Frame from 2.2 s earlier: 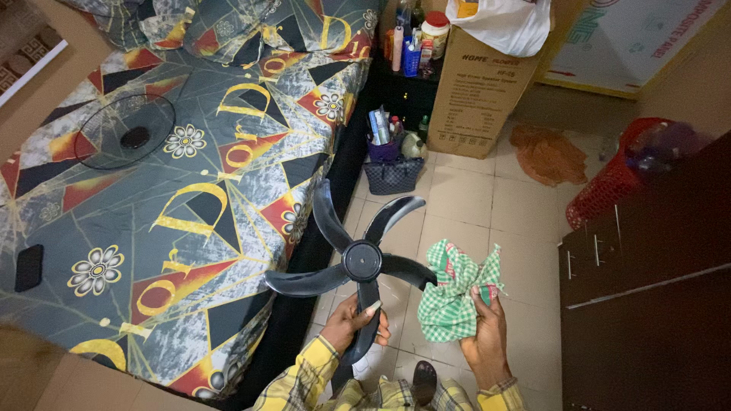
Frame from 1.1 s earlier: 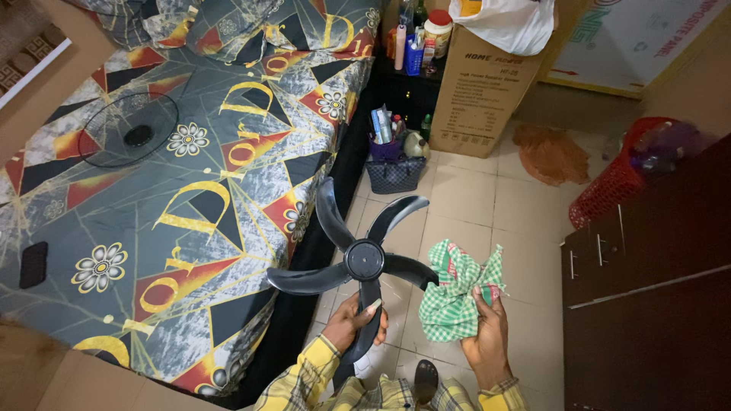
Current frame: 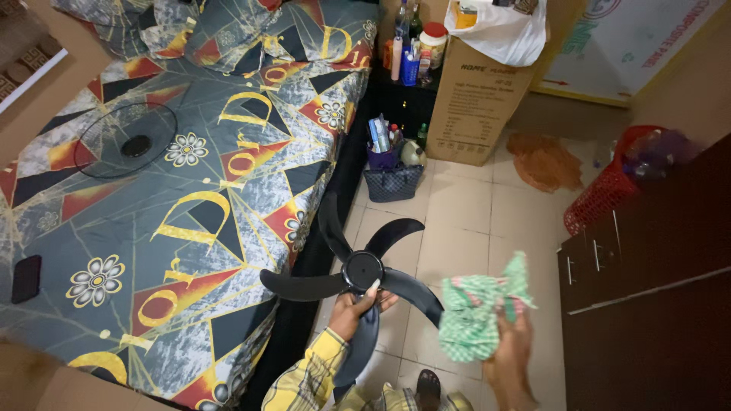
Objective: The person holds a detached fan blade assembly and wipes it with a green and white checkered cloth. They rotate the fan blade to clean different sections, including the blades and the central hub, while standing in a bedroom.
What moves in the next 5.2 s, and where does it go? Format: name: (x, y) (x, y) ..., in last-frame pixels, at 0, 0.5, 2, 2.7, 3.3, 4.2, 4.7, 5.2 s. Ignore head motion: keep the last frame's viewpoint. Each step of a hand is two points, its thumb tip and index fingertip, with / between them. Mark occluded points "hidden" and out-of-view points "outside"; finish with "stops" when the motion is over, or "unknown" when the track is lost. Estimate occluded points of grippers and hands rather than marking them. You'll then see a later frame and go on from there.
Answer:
black five-blade fan propeller: (362, 271) (374, 265) (401, 245) (399, 233) (394, 224) (397, 229) (425, 211) (477, 204)
green and white checkered cloth: (480, 311) (407, 276) (466, 257) (455, 253) (462, 264) (458, 264) (498, 272) (563, 237)
left hand: (372, 290)/(384, 293) (372, 268)/(393, 275) (404, 247)/(422, 250) (404, 240)/(423, 240) (403, 234)/(426, 245) (401, 234)/(429, 250) (434, 220)/(455, 227) (467, 205)/(490, 223)
right hand: (501, 307)/(507, 294) (427, 314)/(414, 275) (460, 288)/(441, 259) (462, 266)/(459, 234) (472, 262)/(471, 233) (468, 267)/(463, 239) (500, 251)/(512, 232) (575, 215)/(578, 205)

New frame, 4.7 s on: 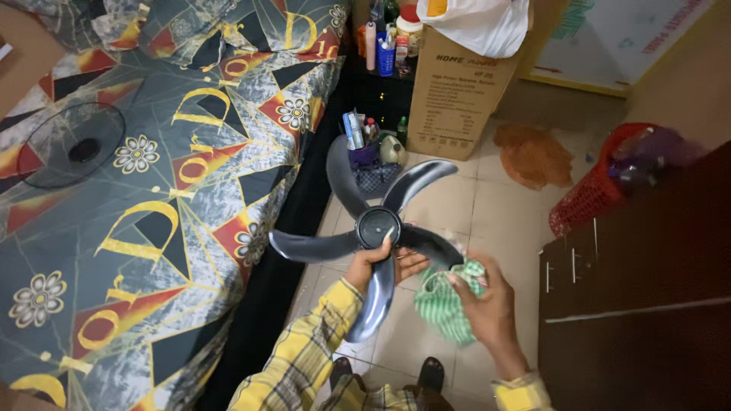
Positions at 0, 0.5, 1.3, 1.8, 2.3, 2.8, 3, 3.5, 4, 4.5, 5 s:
black five-blade fan propeller: (378, 228) (437, 217) (468, 134) (434, 133) (427, 131) (420, 134) (411, 127) (386, 223) (430, 237) (458, 236) (506, 213)
green and white checkered cloth: (449, 300) (523, 260) (517, 191) (540, 146) (491, 113) (470, 135) (472, 156) (480, 179) (430, 164) (446, 187) (481, 166)
left hand: (386, 239)/(411, 245) (424, 221)/(452, 237) (464, 146)/(465, 162) (442, 136)/(444, 147) (436, 139)/(443, 144) (425, 148)/(420, 151) (407, 182)/(393, 179) (392, 236)/(380, 219) (443, 242)/(421, 231) (471, 236)/(448, 241) (516, 214)/(493, 218)
right hand: (452, 277)/(466, 255) (536, 236)/(542, 223) (509, 143)/(496, 139) (533, 117)/(528, 109) (514, 135)/(492, 106) (477, 136)/(458, 118) (469, 145)/(453, 131) (488, 165)/(461, 178) (433, 162)/(416, 172) (457, 175)/(452, 189) (490, 168)/(490, 175)

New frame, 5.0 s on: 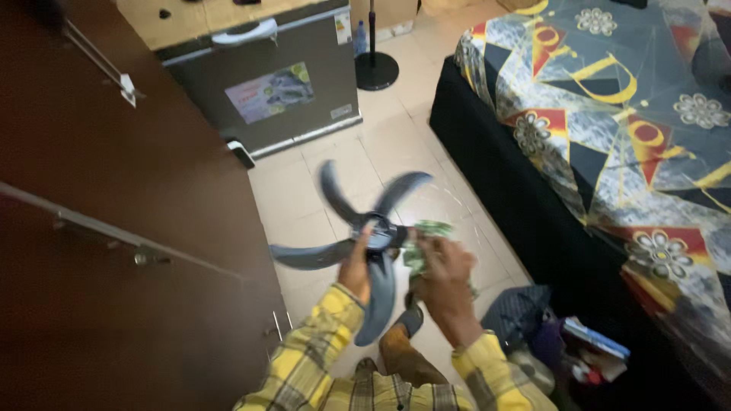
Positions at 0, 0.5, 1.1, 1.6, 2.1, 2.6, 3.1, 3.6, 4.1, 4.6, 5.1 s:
black five-blade fan propeller: (372, 233) (372, 241) (418, 233) (423, 221) (379, 193) (443, 170) (416, 161) (439, 143) (405, 83) (400, 47) (392, 0)
green and white checkered cloth: (424, 251) (430, 268) (487, 252) (482, 238) (481, 258) (455, 252) (527, 188) (500, 130) (463, 79) (439, 28) outside
left hand: (365, 230)/(379, 226) (365, 240)/(382, 239) (416, 233)/(426, 234) (419, 220)/(425, 219) (373, 188)/(383, 197) (401, 209)/(410, 184) (401, 161)/(406, 152) (424, 141)/(428, 136) (392, 83)/(398, 79) (386, 43)/(388, 41) outside
right hand: (414, 265)/(411, 241) (429, 295)/(433, 258) (479, 257)/(469, 232) (478, 263)/(468, 228) (489, 239)/(478, 218) (449, 211)/(448, 220) (523, 167)/(525, 162) (485, 154)/(481, 125) (464, 98)/(457, 71) (440, 55)/(430, 26) (441, 9)/outside

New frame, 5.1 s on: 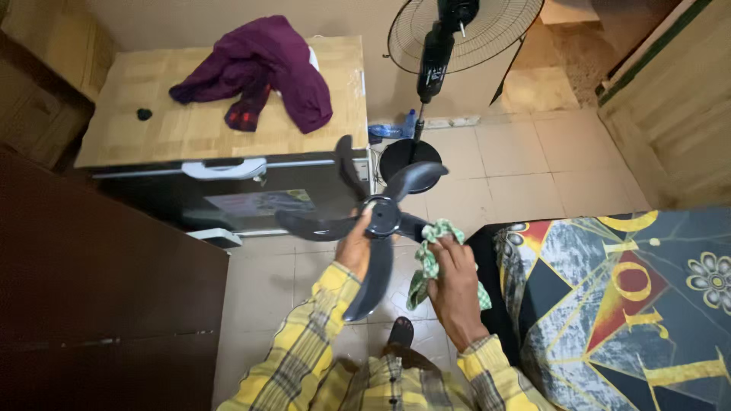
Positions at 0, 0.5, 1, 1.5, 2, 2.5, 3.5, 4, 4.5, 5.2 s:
black five-blade fan propeller: (380, 216) (440, 152) (454, 136) (449, 227) (438, 284) (409, 330) (390, 379) outside outside outside
green and white checkered cloth: (435, 258) (454, 176) (442, 169) (420, 240) (337, 321) (369, 337) (312, 273) (255, 335) outside outside
left hand: (366, 214)/(373, 206) (428, 144)/(439, 143) (446, 124)/(460, 129) (451, 212)/(465, 227) (442, 269)/(457, 282) (417, 322)/(431, 340) (427, 326)/(392, 369) outside outside outside
right hand: (429, 277)/(428, 242) (444, 201)/(453, 161) (425, 183)/(459, 157) (393, 244)/(431, 239) (328, 319)/(361, 324) (343, 308)/(370, 322) (306, 309)/(307, 321) (247, 355)/(233, 397) outside outside

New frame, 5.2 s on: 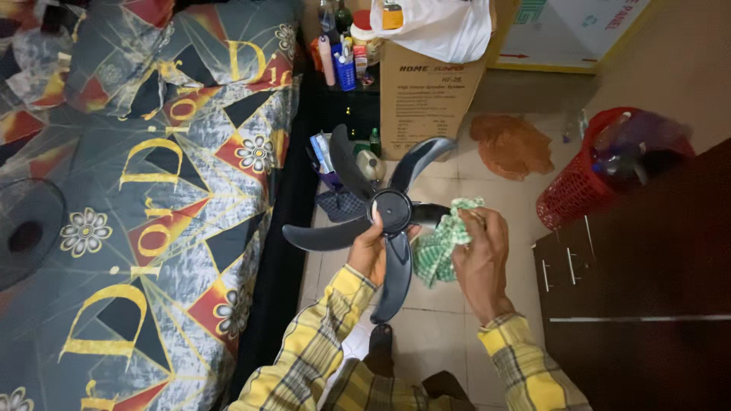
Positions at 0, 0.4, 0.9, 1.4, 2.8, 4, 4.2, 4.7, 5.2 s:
black five-blade fan propeller: (389, 211) (410, 191) (438, 158) (476, 143) (415, 123) (388, 258) (401, 278) (353, 300) (380, 318)
green and white checkered cloth: (442, 241) (446, 190) (505, 168) (521, 137) (453, 85) (398, 204) (399, 199) (371, 212) (346, 172)
left hand: (376, 219)/(398, 215) (400, 197)/(412, 189) (430, 166)/(453, 164) (469, 144)/(477, 141) (419, 129)/(414, 120) (398, 266)/(382, 262) (415, 282)/(396, 281) (378, 251)/(356, 264) (389, 311)/(381, 325)
right hand: (455, 250)/(451, 211) (451, 213)/(448, 181) (521, 162)/(521, 129) (522, 150)/(523, 120) (450, 79)/(434, 69) (395, 195)/(385, 201) (381, 198)/(372, 201) (347, 227)/(334, 233) (330, 194)/(320, 201)

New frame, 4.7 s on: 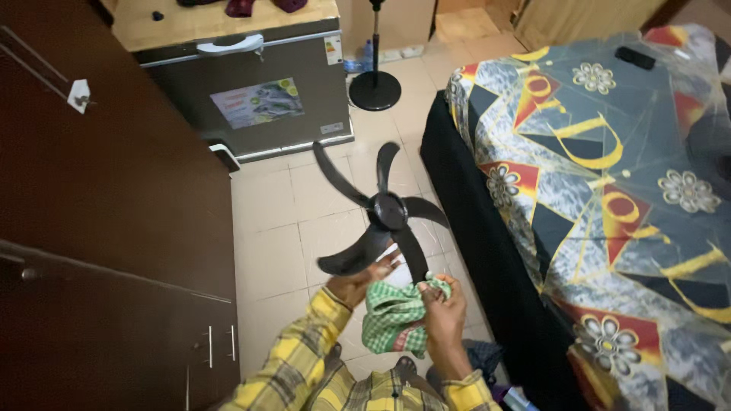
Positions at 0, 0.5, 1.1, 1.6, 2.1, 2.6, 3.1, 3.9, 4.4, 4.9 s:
black five-blade fan propeller: (388, 211) (360, 206) (352, 213) (333, 158) (347, 108) (353, 56) (342, 6) outside outside outside
green and white checkered cloth: (400, 315) (446, 342) (376, 209) (386, 171) (379, 95) (390, 49) outside outside outside outside
left hand: (376, 248)/(396, 234) (352, 212)/(358, 203) (347, 208)/(356, 202) (324, 159)/(335, 154) (339, 106)/(349, 104) (345, 52)/(356, 54) (334, 7)/(344, 7) outside outside outside/(448, 0)
right hand: (420, 285)/(432, 277) (453, 301)/(461, 291) (382, 231)/(380, 207) (378, 186)/(379, 167) (379, 116)/(375, 93) (386, 67)/(379, 47) (376, 13)/outside outside outside outside

